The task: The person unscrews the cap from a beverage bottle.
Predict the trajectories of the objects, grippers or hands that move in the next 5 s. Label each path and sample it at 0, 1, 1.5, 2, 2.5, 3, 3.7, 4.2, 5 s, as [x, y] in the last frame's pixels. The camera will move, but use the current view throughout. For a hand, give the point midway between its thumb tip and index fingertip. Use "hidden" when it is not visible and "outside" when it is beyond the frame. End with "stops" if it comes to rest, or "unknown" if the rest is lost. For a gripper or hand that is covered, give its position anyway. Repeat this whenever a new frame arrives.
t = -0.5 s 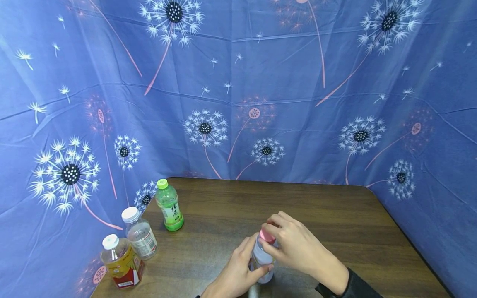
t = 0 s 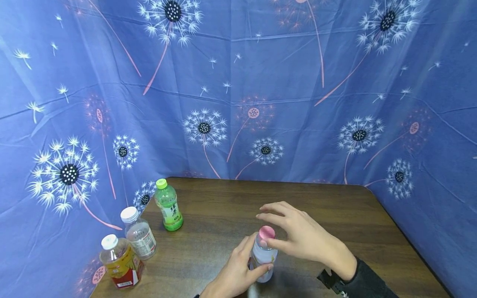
translucent white beverage bottle: [265, 257] [264, 258] [264, 258] [264, 257] [264, 257] [264, 258] [264, 258] [264, 258] [252, 241]
pink bottle cap: [267, 233] [267, 236] [266, 235] [266, 237] [267, 236] [267, 235] [266, 235] [266, 236] [252, 217]
left hand: [270, 252] [270, 253] [271, 253] [270, 253] [270, 251] [270, 251] [270, 251] [270, 252] [256, 233]
right hand: [260, 234] [264, 244] [260, 243] [268, 250] [271, 248] [266, 249] [262, 244] [264, 245] [287, 226]

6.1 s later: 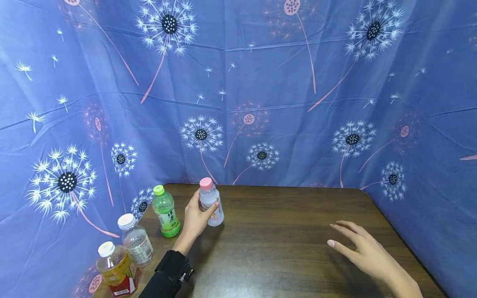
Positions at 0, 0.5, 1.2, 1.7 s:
translucent white beverage bottle: [212, 204] [203, 198] [196, 197] [197, 197]
pink bottle cap: [206, 184] [198, 178] [192, 178] [193, 178]
left hand: [211, 196] [201, 190] [193, 191] [191, 188]
right hand: [335, 237] [346, 245] [349, 252] [348, 252]

